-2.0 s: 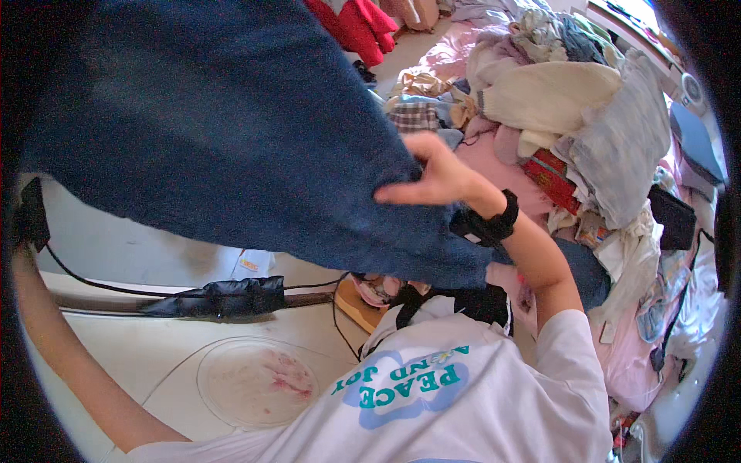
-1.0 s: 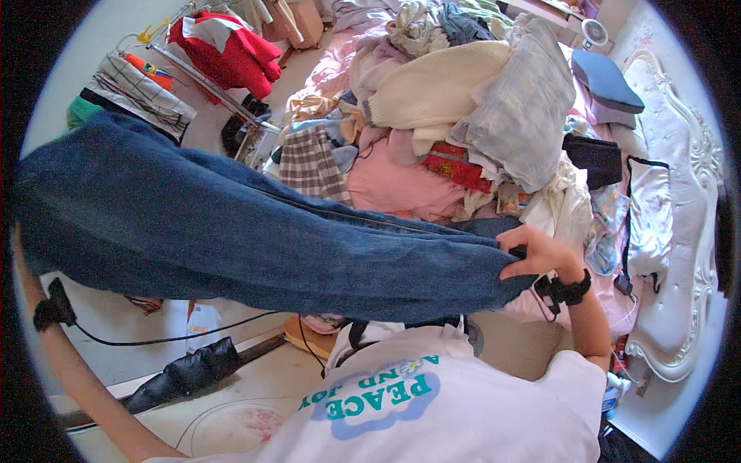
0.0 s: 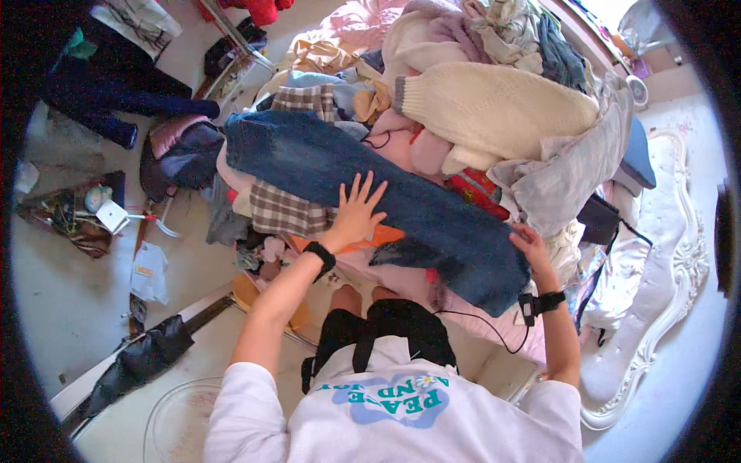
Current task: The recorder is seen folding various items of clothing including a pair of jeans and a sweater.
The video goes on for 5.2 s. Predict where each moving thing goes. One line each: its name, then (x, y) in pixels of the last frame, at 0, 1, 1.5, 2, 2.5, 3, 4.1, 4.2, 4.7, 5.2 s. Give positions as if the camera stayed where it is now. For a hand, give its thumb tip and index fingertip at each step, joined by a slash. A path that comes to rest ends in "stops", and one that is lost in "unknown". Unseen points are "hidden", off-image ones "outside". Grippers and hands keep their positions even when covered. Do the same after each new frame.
blue jeans with ripped knee: (376, 199) (310, 166) (336, 162) (320, 166) (324, 173) (273, 163) (301, 151) (311, 157) (331, 166) (287, 160)
left hand: (383, 207)/(380, 177) (373, 205)/(389, 205) (379, 194)/(379, 195) (353, 193)/(324, 173) (363, 196)/(353, 171) (289, 175)/(311, 162) (322, 178)/(342, 173) (314, 187)/(336, 178) (350, 184)/(338, 163) (277, 186)/(290, 168)
right hand: (516, 233)/(511, 230) (372, 172)/(366, 141) (417, 196)/(417, 172) (430, 205)/(440, 200) (434, 210)/(438, 208) (294, 157)/(282, 133) (355, 157)/(357, 149) (372, 160)/(381, 150) (394, 169)/(401, 169) (302, 181)/(287, 165)

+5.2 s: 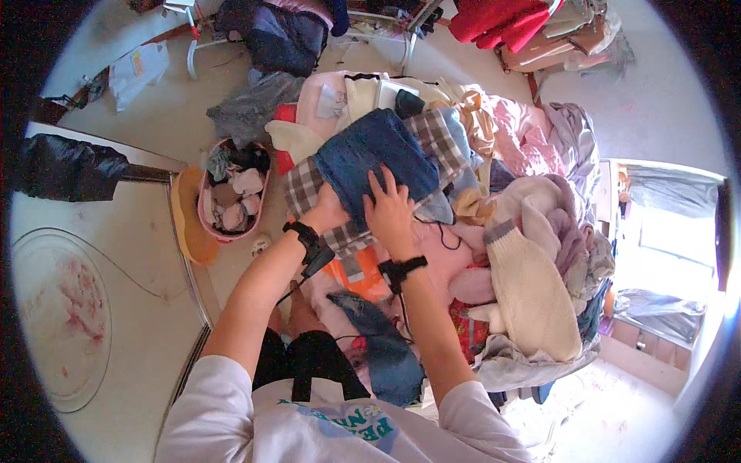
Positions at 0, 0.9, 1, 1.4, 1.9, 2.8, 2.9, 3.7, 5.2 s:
blue jeans with ripped knee: (376, 162) (376, 154) (381, 153) (363, 207) (349, 389) (415, 418) (416, 419) (408, 446) outside
blue jeans with two-button waistband: (384, 347) (384, 347) (384, 347) (384, 347) (384, 347) (384, 347) (384, 347) (384, 347) (392, 405)
left hand: (340, 166)/(365, 166) (351, 178)/(399, 129) (353, 177)/(403, 129) (334, 169)/(342, 130) (301, 288)/(314, 296) (401, 368)/(392, 348) (403, 369)/(393, 349) (387, 351)/(381, 344) (407, 376)/(405, 381)
right hand: (371, 194)/(376, 169) (376, 175)/(387, 175) (377, 171)/(387, 169) (369, 221)/(376, 204) (352, 417)/(360, 384) (404, 424)/(410, 411) (405, 425)/(411, 413) (402, 460)/(400, 454) (369, 450)/(376, 445)

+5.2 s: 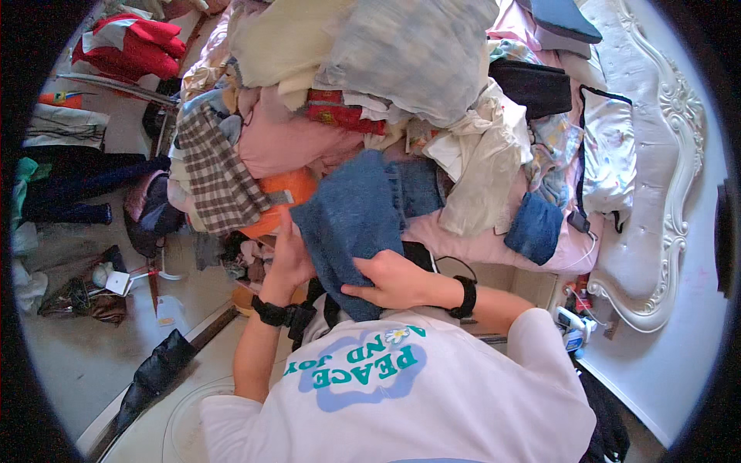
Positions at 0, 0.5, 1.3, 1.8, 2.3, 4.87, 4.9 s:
blue jeans with two-button waistband: (357, 226) (277, 251) (227, 117) (254, 76) (155, 106) (201, 116) (210, 113)
left hand: (294, 203)/(331, 200) (211, 269)/(231, 257) (140, 268)/(161, 255) unknown
right hand: (346, 291)/(370, 276) (354, 221)/(350, 208) outside unknown

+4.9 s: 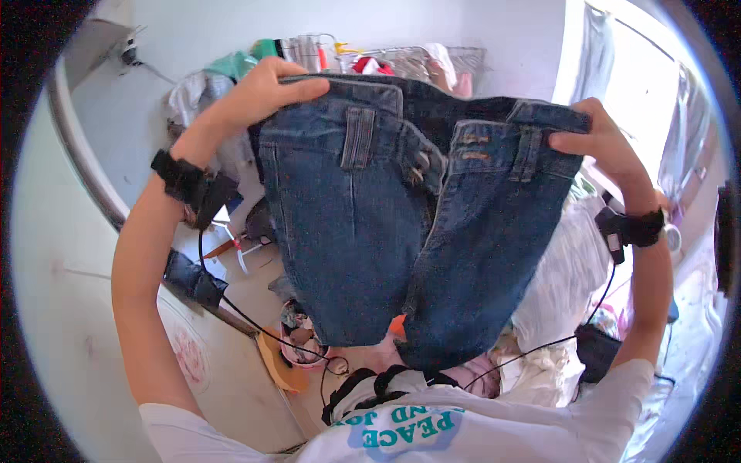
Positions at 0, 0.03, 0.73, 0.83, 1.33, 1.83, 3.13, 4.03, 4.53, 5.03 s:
blue jeans with two-button waistband: (411, 220) (418, 223) (428, 324) (429, 319) (398, 327) (400, 321) (416, 365) (413, 363) (426, 353) (421, 350)
left hand: (326, 86)/(315, 97) (335, 94)/(323, 105) (405, 281)/(416, 294) (416, 265)/(432, 289) (376, 261)/(405, 284) (371, 252)/(393, 269) (442, 363)/(456, 364) (416, 347)/(432, 352) (450, 347)/(438, 333) (429, 341)/(431, 336)
right hand: (551, 135)/(552, 133) (552, 148)/(552, 146) (522, 330)/(522, 307) (500, 345)/(494, 323) (468, 357)/(455, 342) (442, 356)/(438, 347) (438, 409)/(433, 398) (449, 399)/(445, 386) (476, 355)/(474, 345) (458, 364)/(455, 355)

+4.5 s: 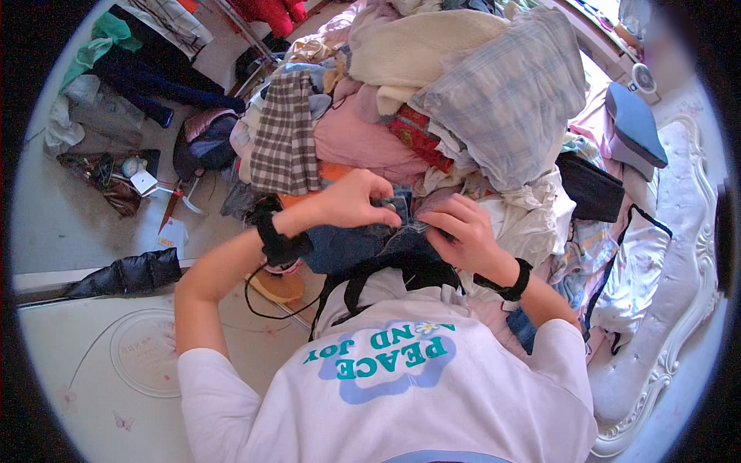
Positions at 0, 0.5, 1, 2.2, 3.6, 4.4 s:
left hand: (398, 221)/(378, 206) (369, 221)/(370, 212) (372, 232)/(374, 217) (382, 252)/(383, 222) (380, 252)/(370, 235) (365, 237)/(378, 197)
right hand: (433, 227)/(426, 216) (413, 245)/(402, 238) (395, 241)/(388, 231) (393, 254)/(390, 243) (382, 270)/(379, 244) (394, 225)/(391, 192)

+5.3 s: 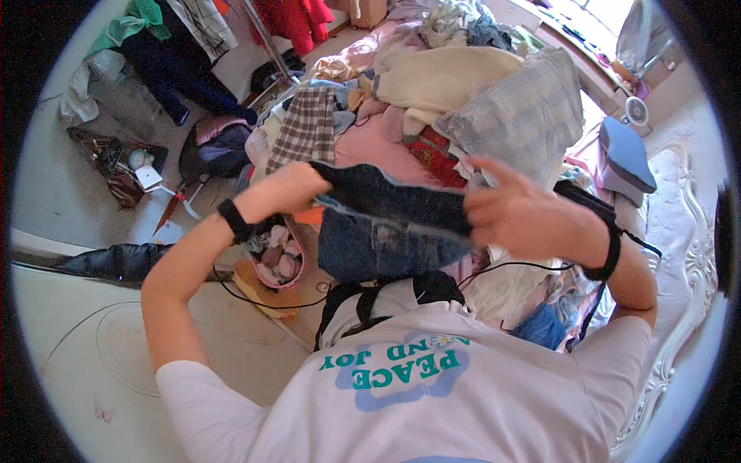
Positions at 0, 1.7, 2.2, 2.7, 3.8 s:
blue jeans with two-button waistband: (388, 231) (182, 88) (220, 109) (158, 145) (128, 140)

